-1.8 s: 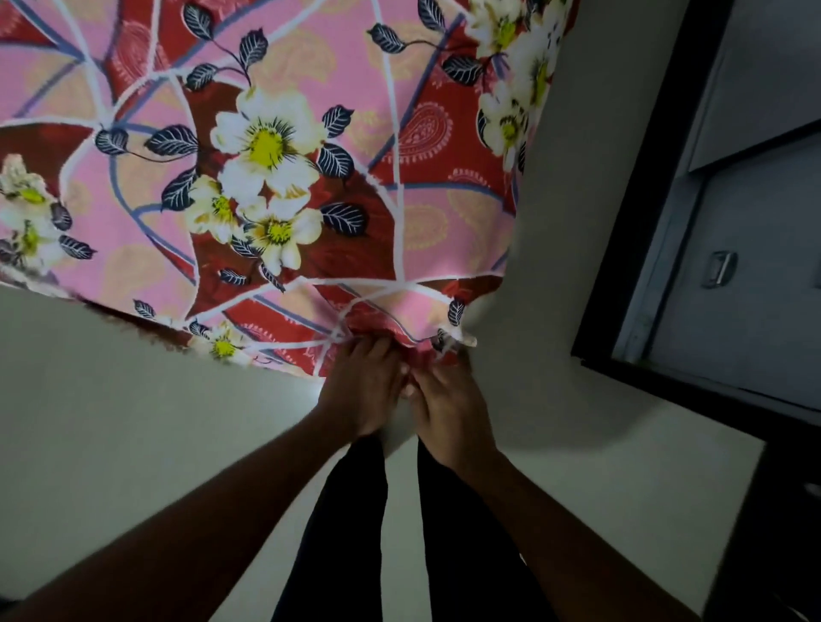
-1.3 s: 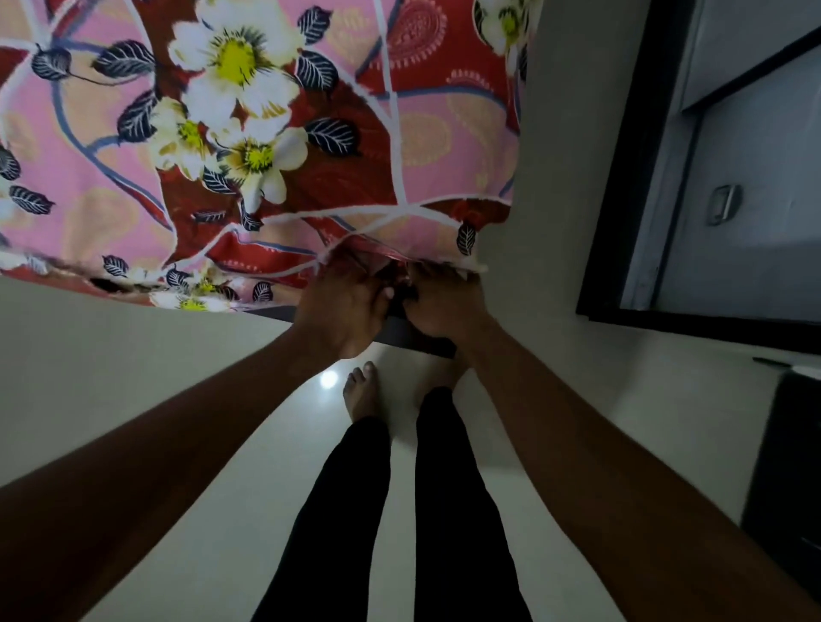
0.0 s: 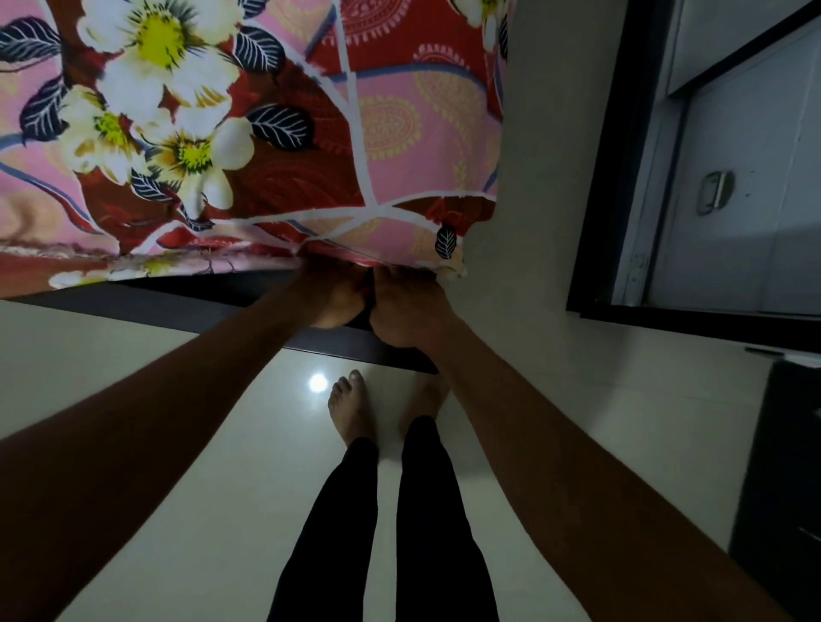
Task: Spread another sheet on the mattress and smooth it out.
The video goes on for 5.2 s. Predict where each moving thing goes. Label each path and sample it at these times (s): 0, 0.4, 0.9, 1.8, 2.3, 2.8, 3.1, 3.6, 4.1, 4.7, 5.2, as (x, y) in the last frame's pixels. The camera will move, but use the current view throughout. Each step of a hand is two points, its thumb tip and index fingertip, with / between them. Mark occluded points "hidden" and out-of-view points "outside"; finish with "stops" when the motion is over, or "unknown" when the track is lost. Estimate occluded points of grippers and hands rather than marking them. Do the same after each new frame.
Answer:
pink and red floral bedsheet: (250, 135) (210, 119) (208, 124) (158, 85) (111, 75) (112, 90) (81, 64) (25, 19) outside outside outside
left hand: (331, 376)/(326, 362) (311, 229)/(304, 204) (308, 284)/(313, 253) (211, 249)/(221, 236) (170, 259)/(208, 232) (159, 244)/(189, 222) (92, 239)/(125, 221) (12, 219)/(48, 206) outside outside outside
right hand: (381, 296)/(383, 267) (367, 277)/(374, 264) (329, 280)/(348, 278) (241, 273)/(266, 263) (210, 257)/(236, 234) (203, 256)/(221, 226) (122, 268)/(151, 248) (32, 239)/(72, 222) outside outside outside

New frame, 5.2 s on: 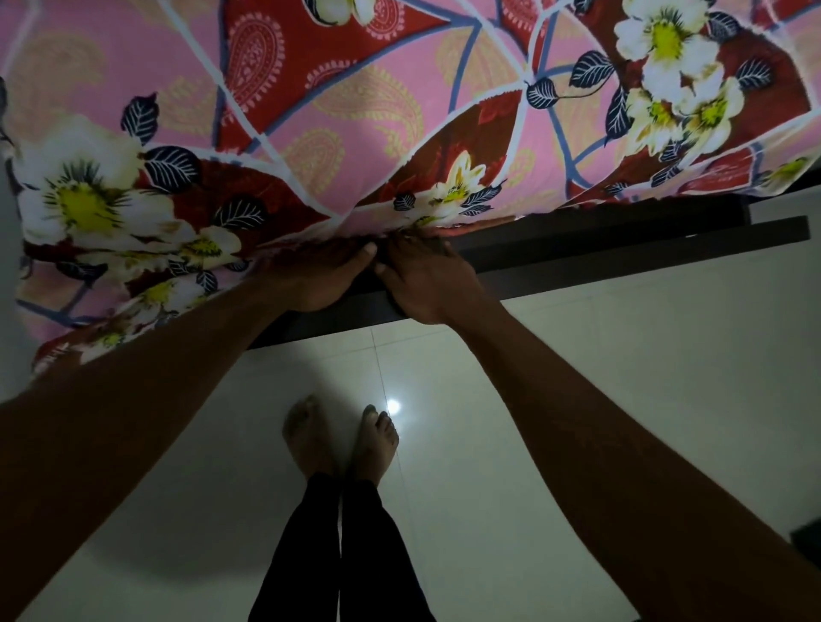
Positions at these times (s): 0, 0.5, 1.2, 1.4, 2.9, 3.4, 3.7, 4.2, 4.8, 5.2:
pink and red floral bedsheet: (346, 122) (362, 125) (381, 109) (372, 99) (285, 81) (299, 84) (284, 67) (237, 37) outside (169, 26)
left hand: (372, 245)/(369, 230) (407, 252)/(398, 224) (395, 255)/(395, 246) (303, 282)/(298, 289) (130, 305)/(159, 293) (85, 326)/(97, 321) (89, 333)/(118, 317) outside/(98, 266) outside/(57, 213) (4, 228)/(78, 220)
right hand: (378, 265)/(378, 239) (418, 259)/(414, 239) (469, 235)/(481, 208) (445, 247)/(457, 249) (180, 267)/(209, 245) (128, 304)/(165, 264) (103, 306)/(170, 262) (99, 268)/(174, 236) (8, 229)/(103, 250) (61, 254)/(125, 239)

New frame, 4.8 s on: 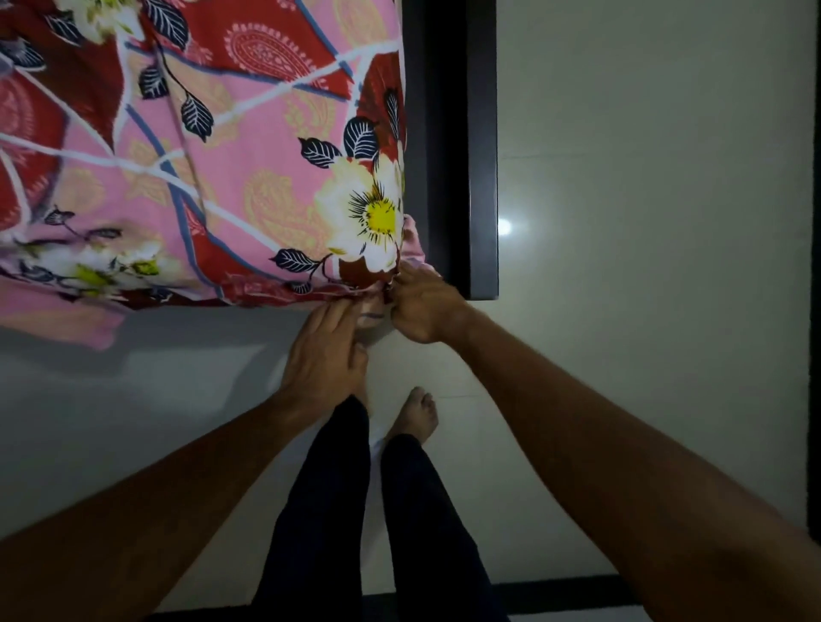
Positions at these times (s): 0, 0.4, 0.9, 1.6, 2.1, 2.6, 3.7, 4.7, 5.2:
pink and red floral bedsheet: (205, 154) (221, 162) (219, 172) (211, 185) (220, 197) (216, 190) (162, 182) (101, 158) (99, 156)
left hand: (355, 348)/(361, 299) (365, 343)/(363, 297) (353, 340)/(356, 291) (384, 333)/(368, 284) (371, 336)/(363, 281) (359, 330)/(363, 287) (302, 338)/(302, 291) (215, 344)/(224, 292) (203, 347)/(199, 301)
right hand: (380, 307)/(387, 286) (390, 306)/(378, 273) (378, 322)/(370, 288) (395, 302)/(390, 277) (370, 298)/(364, 269) (373, 296)/(365, 246) (307, 341)/(310, 296) (246, 320)/(273, 286) (216, 322)/(236, 290)

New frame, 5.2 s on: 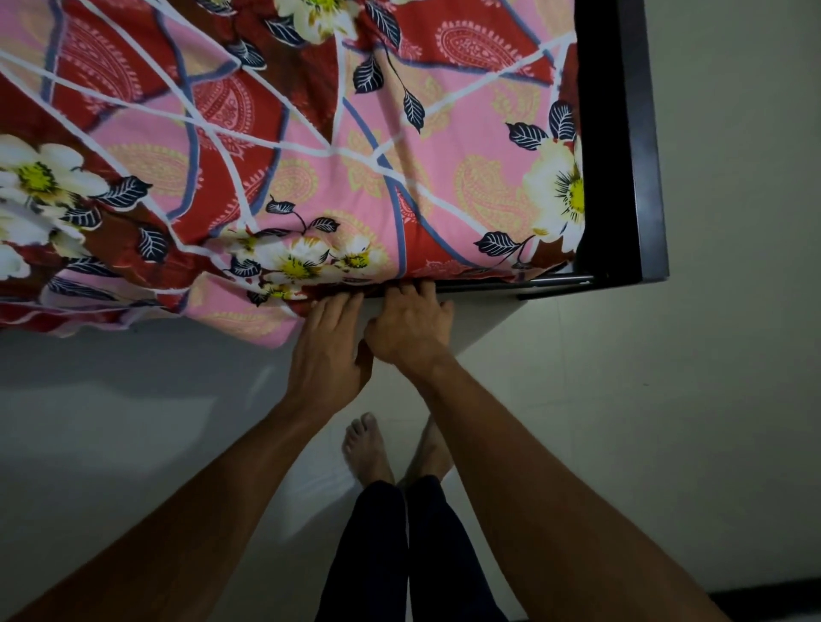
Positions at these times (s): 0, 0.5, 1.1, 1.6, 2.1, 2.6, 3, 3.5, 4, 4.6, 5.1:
pink and red floral bedsheet: (282, 154) (266, 156) (254, 162) (246, 175) (253, 188) (242, 179) (244, 181) (247, 183) (232, 162) (132, 161) (103, 173)
left hand: (360, 346)/(356, 299) (353, 344)/(344, 299) (322, 335)/(321, 297) (246, 361)/(232, 321) (248, 345)/(238, 305) (262, 354)/(253, 299) (268, 357)/(257, 304) (269, 343)/(256, 299) (223, 353)/(219, 301) (149, 358)/(161, 305) (110, 368)/(118, 312)
right hand: (377, 318)/(387, 287) (354, 334)/(360, 292) (321, 335)/(328, 311) (299, 328)/(312, 291) (288, 343)/(294, 308) (270, 336)/(267, 304) (262, 337)/(263, 291) (262, 342)/(264, 294) (209, 348)/(218, 302) (150, 359)/(163, 309) (140, 334)/(170, 307)

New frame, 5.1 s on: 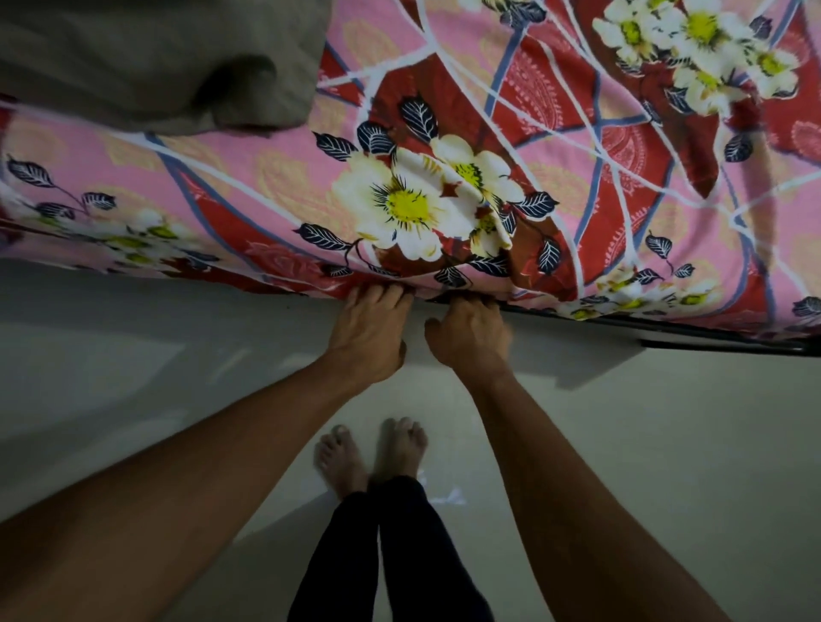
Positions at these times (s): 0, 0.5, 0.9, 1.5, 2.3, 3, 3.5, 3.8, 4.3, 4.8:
pink and red floral bedsheet: (455, 173) (449, 174) (452, 170) (447, 170) (375, 182) (346, 186) (334, 187) (318, 180) (271, 188) (211, 184)
left hand: (394, 347)/(407, 296) (375, 342)/(393, 292) (391, 327)/(390, 291) (343, 323)/(354, 281) (270, 336)/(283, 278) (252, 331)/(262, 273) (240, 323)/(252, 267) (225, 333)/(229, 274) (201, 322)/(203, 270) (138, 312)/(158, 259)
right hand: (436, 321)/(453, 301) (408, 327)/(418, 290) (399, 315)/(394, 293) (354, 313)/(368, 282) (312, 323)/(332, 281) (272, 314)/(294, 270) (246, 309)/(266, 265) (239, 296)/(255, 258) (208, 298)/(227, 255) (160, 291)/(197, 254)

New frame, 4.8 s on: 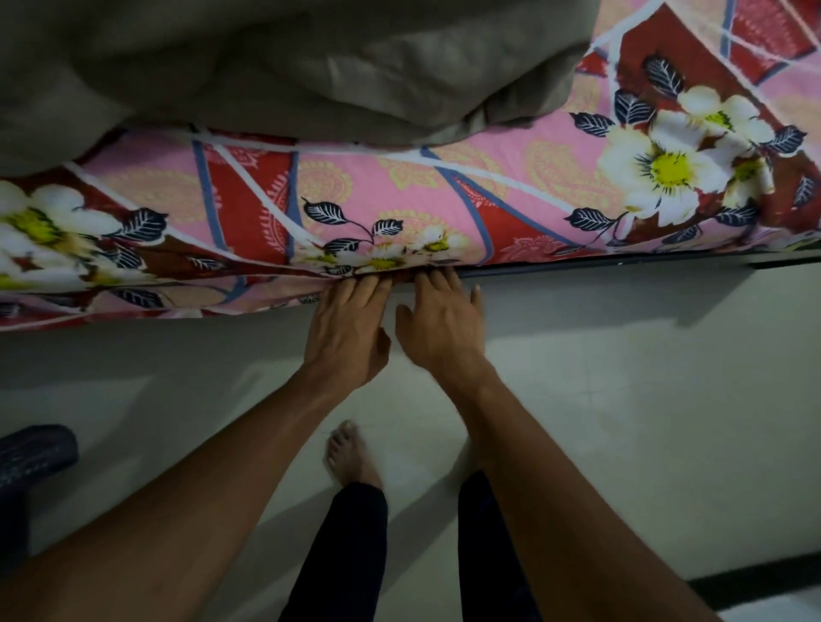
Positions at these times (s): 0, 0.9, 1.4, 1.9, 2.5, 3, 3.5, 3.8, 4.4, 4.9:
pink and red floral bedsheet: (430, 192) (362, 206) (351, 207) (328, 206) (228, 210) (196, 212) (170, 214) (169, 209) (95, 218) (50, 207)
left hand: (375, 333)/(382, 278) (345, 344)/(329, 282) (339, 354)/(319, 286) (303, 357)/(282, 288) (232, 362)/(226, 289) (215, 357)/(200, 291) (194, 365)/(180, 299) (191, 351)/(187, 290) (126, 352)/(135, 295) (100, 360)/(109, 298)
right hand: (402, 308)/(416, 265) (347, 334)/(354, 266) (332, 305)/(332, 267) (309, 331)/(315, 267) (265, 339)/(278, 272) (222, 329)/(232, 273) (209, 327)/(216, 275) (197, 341)/(204, 292) (142, 357)/(142, 294) (101, 344)/(122, 284)

